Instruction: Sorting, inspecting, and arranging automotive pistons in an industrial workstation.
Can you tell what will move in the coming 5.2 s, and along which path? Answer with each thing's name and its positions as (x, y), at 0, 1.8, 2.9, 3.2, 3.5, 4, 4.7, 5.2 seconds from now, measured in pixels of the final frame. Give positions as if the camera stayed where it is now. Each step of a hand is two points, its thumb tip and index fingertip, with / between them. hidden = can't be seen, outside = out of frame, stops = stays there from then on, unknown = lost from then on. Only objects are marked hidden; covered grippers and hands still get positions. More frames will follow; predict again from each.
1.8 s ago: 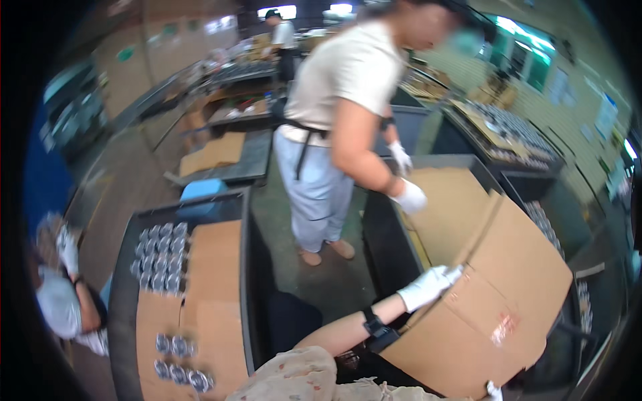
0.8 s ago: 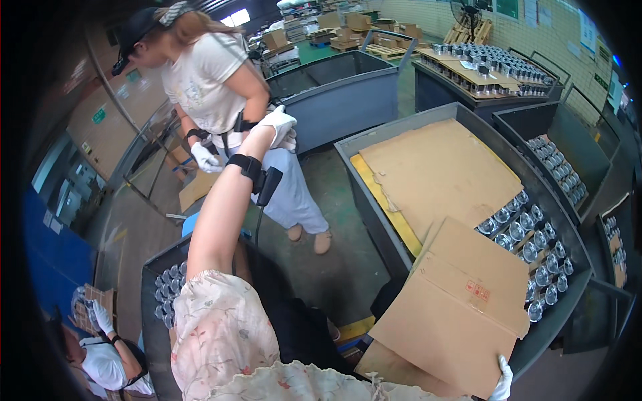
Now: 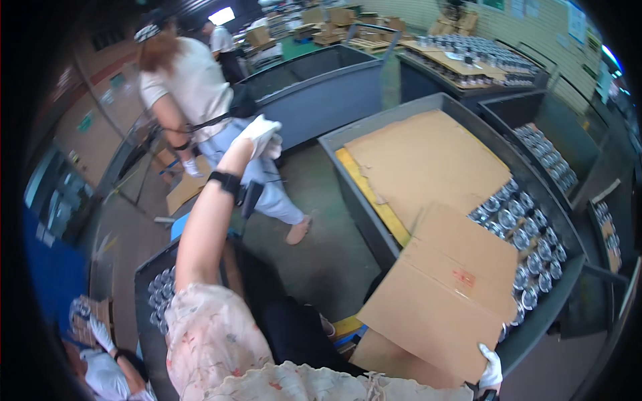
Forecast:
flattened cardboard carton with red stamp: (446, 296) (458, 276) (524, 210) (491, 174) (416, 172) stops
left hand: (278, 122)/(276, 132) (329, 258)/(331, 255) (316, 281)/(322, 282) (334, 290)/(341, 290) (318, 320)/(318, 318) (287, 376)/(277, 371) outside outside
right hand: (482, 347)/(478, 337) (501, 336)/(497, 323) (549, 267)/(545, 252) (520, 218)/(518, 209) (408, 232)/(416, 219) (350, 320)/(348, 315) (356, 308)/(355, 310) (335, 332)/(334, 330)

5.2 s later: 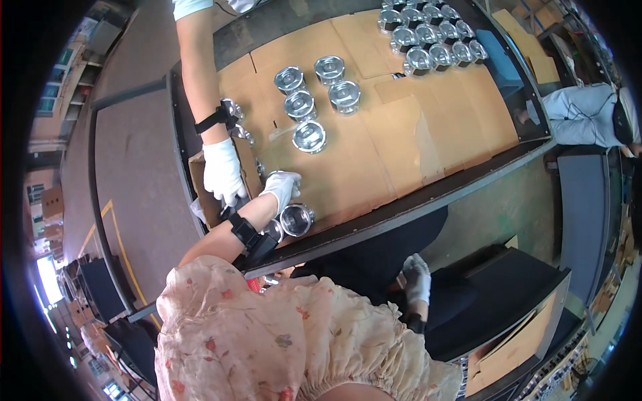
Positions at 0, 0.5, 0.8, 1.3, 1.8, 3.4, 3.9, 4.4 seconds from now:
silver metal piston: (279, 181) (295, 185) (346, 175) (397, 202) (437, 275) (447, 267) (420, 243) (388, 228)
left hand: (300, 176)/(300, 180) (283, 174)/(286, 176) (333, 140)/(334, 140) (386, 182)/(397, 176) (435, 234)/(461, 224) (432, 275)/(447, 219) (399, 237)/(428, 213) (377, 226)/(404, 204)
right hand: (416, 260)/(415, 253) (376, 270)/(375, 271) (378, 260)/(380, 260) (457, 307)/(460, 278) (433, 300)/(450, 247) (426, 297)/(466, 257) (482, 368)/(478, 364) (519, 316)/(520, 310)

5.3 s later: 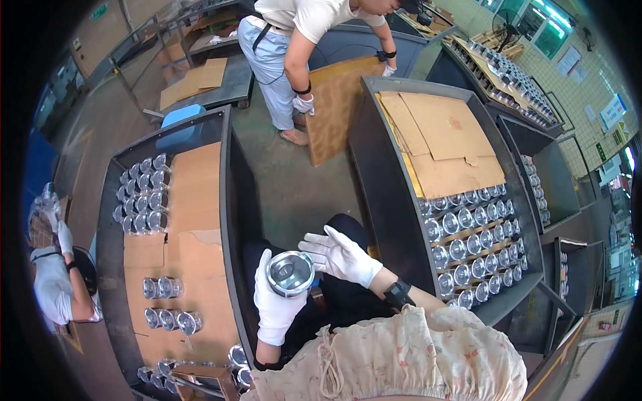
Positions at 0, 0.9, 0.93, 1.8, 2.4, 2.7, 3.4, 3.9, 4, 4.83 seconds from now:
silver metal piston: (290, 274) (292, 267) (288, 269) (281, 277) (185, 288) (191, 288) (183, 300) stops
small open cardboard box of tools: (204, 384) (204, 384) (204, 384) (204, 384) (204, 384) (204, 384) (204, 384) (208, 386) (207, 384) (174, 374)
left hand: (303, 281)/(265, 251) (303, 277)/(251, 248) (302, 277)/(247, 249) (299, 295)/(243, 259) (195, 287)/(179, 289) (202, 285)/(184, 287) outside (214, 399)/outside (213, 399)/outside (180, 389)/(184, 393)
right hand: (329, 227)/(303, 238) (298, 233)/(278, 250) (294, 233)/(274, 251) (276, 257)/(263, 260) (271, 277)/(260, 277) (283, 273)/(271, 275) (285, 266)/(274, 272) (290, 270)/(277, 276) stops

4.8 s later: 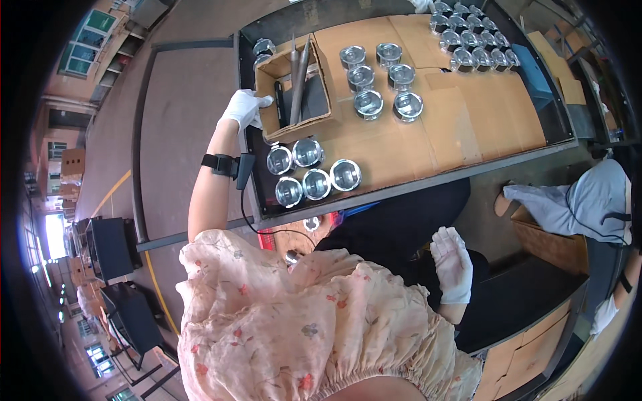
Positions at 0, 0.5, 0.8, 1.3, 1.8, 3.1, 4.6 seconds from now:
small open cardboard box of tools: (294, 90) (432, 107) (455, 118) (482, 135) stops
silver metal piston: (345, 174) (345, 174) (345, 174) (345, 174) (353, 169) (484, 206) (477, 239)
left hand: (272, 98)/(266, 102) (412, 91)/(398, 83) (449, 89)/(444, 85) (368, 170)/(352, 170) (362, 151)/(366, 161) (478, 172)/(484, 173) (470, 251)/(494, 199)
right hand: (462, 244)/(453, 229) (457, 244)/(448, 229) (453, 254)/(444, 239) (459, 243)/(451, 229) (456, 245)/(447, 230) (502, 220)/(471, 191) (502, 226)/(489, 198)

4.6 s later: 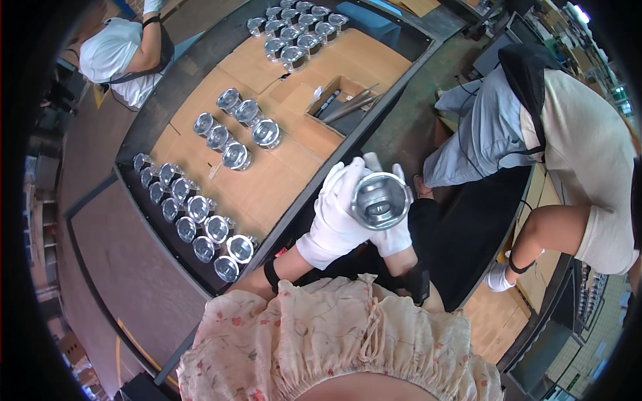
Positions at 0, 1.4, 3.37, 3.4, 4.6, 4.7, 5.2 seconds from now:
silver metal piston: (380, 200) (291, 160) stops
silver metal piston: (241, 249) (241, 249) (391, 167) (391, 167) (374, 195) (372, 192) (417, 186)
left hand: (384, 214)/(360, 159) (272, 180)/(262, 179) (354, 161)/(359, 141) (355, 166)/(360, 145) (384, 214)/(352, 150) (375, 212)/(338, 148) (386, 217)/(388, 184)
right hand: (399, 170)/(368, 158) (371, 192)/(360, 182) (410, 178)/(398, 157) (406, 180)/(408, 155) (413, 169)/(383, 155) (414, 169)/(387, 153) (449, 163)/(426, 152)

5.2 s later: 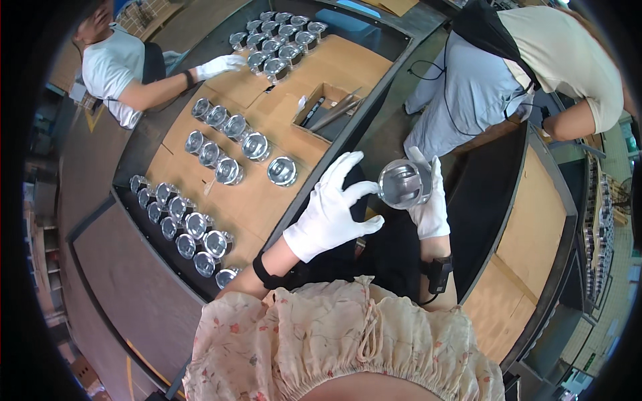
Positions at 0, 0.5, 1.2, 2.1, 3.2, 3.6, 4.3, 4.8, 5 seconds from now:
silver metal piston: (404, 184) (418, 178) (291, 217) (256, 187) stops
silver metal piston: (217, 243) (217, 243) (217, 243) (217, 243) (315, 171) (380, 174) (371, 175) (354, 163) (346, 163)
left hand: (376, 218)/(375, 186) (366, 209)/(354, 173) (285, 218)/(289, 194) (222, 186)/(221, 190) (295, 137)/(310, 137) (356, 146)/(358, 140) (384, 199)/(351, 148) (333, 159)/(348, 146) (325, 158)/(342, 145)
right hand: (436, 159)/(412, 151) (418, 167)/(440, 148) (342, 196)/(323, 187) (373, 196)/(366, 187) (361, 186)/(325, 196) (406, 173)/(357, 173) (403, 176)/(380, 159) (412, 173)/(367, 158) (404, 175)/(365, 161)

